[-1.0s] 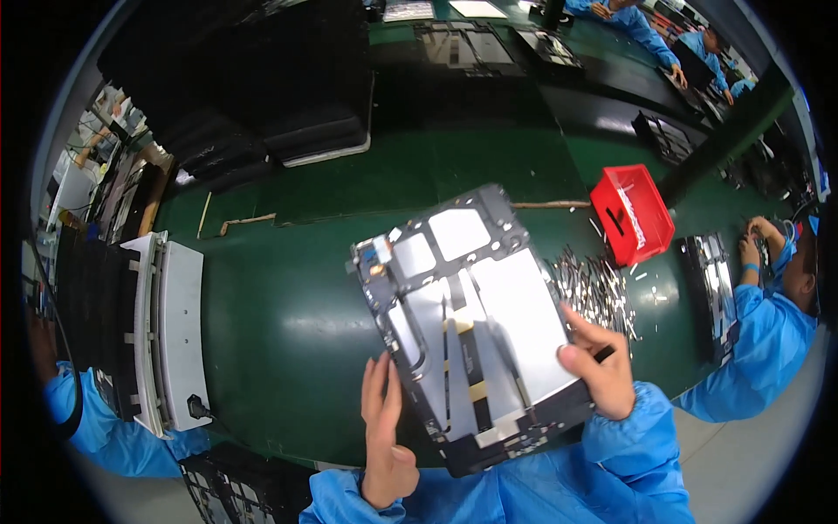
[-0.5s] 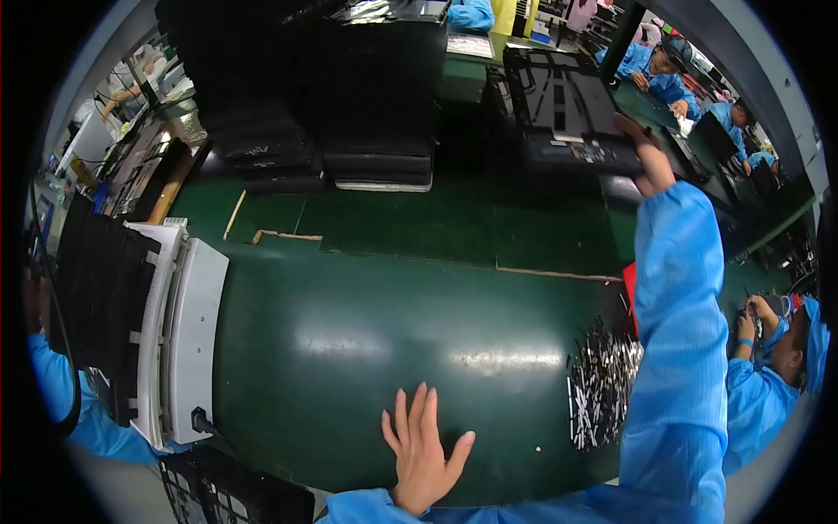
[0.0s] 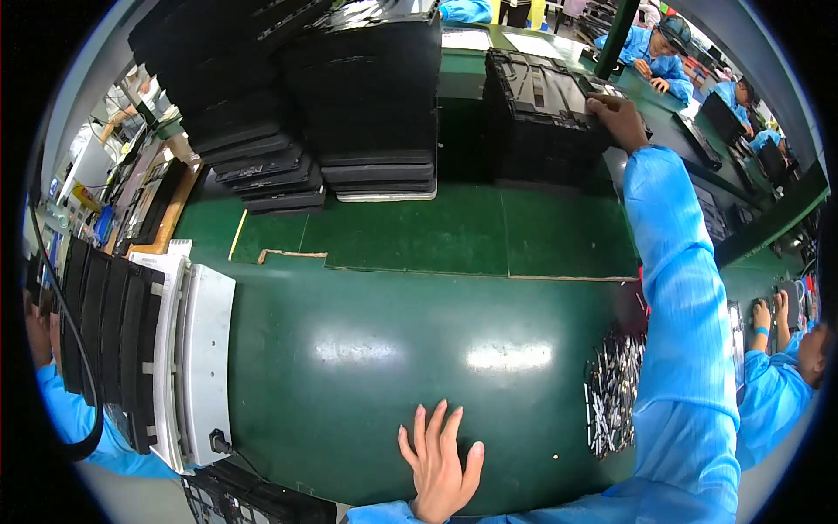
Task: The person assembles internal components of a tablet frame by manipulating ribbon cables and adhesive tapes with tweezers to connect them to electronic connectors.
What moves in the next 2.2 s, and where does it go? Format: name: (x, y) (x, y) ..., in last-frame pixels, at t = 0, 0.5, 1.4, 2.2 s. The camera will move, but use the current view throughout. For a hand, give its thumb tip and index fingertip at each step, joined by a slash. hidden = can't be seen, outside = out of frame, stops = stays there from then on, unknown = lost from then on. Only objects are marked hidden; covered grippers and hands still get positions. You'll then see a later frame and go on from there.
black tablet frame with silver panel and ribbon cables: hidden hidden (702, 347) (692, 389)
left hand: (478, 447)/(456, 412) (464, 442)/(467, 417) (604, 506)/(614, 473) (692, 406)/(666, 396)
right hand: (588, 101)/(591, 100) (653, 107)/(641, 117) (738, 354)/(731, 355) (721, 406)/(716, 406)

